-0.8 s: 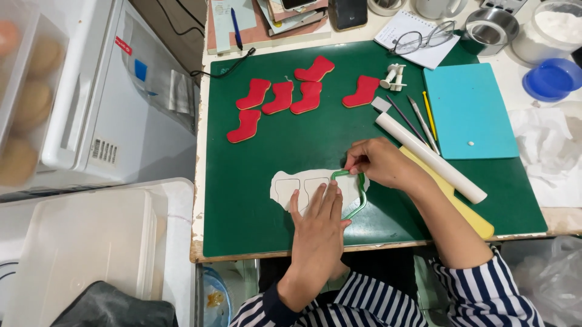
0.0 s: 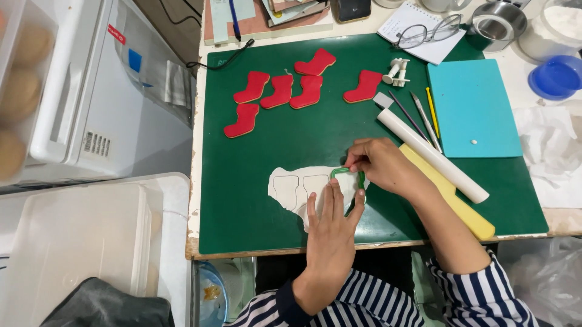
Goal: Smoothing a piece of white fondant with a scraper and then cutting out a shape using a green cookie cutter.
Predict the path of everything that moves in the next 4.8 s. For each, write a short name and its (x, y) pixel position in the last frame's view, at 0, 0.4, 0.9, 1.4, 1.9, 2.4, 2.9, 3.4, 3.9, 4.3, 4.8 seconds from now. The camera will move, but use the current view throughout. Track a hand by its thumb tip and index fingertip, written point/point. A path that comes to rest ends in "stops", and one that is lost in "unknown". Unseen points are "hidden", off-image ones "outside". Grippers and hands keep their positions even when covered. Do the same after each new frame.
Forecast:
green stocking-shaped cookie cutter: (348, 189) (349, 190) (348, 189) (357, 180) (466, 97) (482, 115) stops
silver craft knife: (426, 122) (426, 122) (426, 122) (426, 122) (426, 122) (426, 122) (426, 117) (438, 94) (414, 110) (359, 155) (359, 160)
left hand: (338, 227)/(358, 193) (341, 228)/(359, 193) (338, 228)/(359, 194) (317, 214)/(319, 193) (283, 241)/(292, 228) (294, 245)/(304, 235) (287, 248)/(298, 239) (301, 208)/(315, 193) (320, 138)/(334, 131) (316, 138)/(325, 133) (313, 140)/(328, 135)
right hand: (357, 166)/(351, 172) (356, 167)/(351, 172) (356, 166)/(349, 173) (368, 154)/(362, 157) (501, 113)/(502, 107) (430, 126)/(427, 124) (432, 128)/(435, 129) (438, 102)/(448, 99) (429, 96)/(423, 102) (361, 174)/(372, 174) (364, 172)/(376, 176)

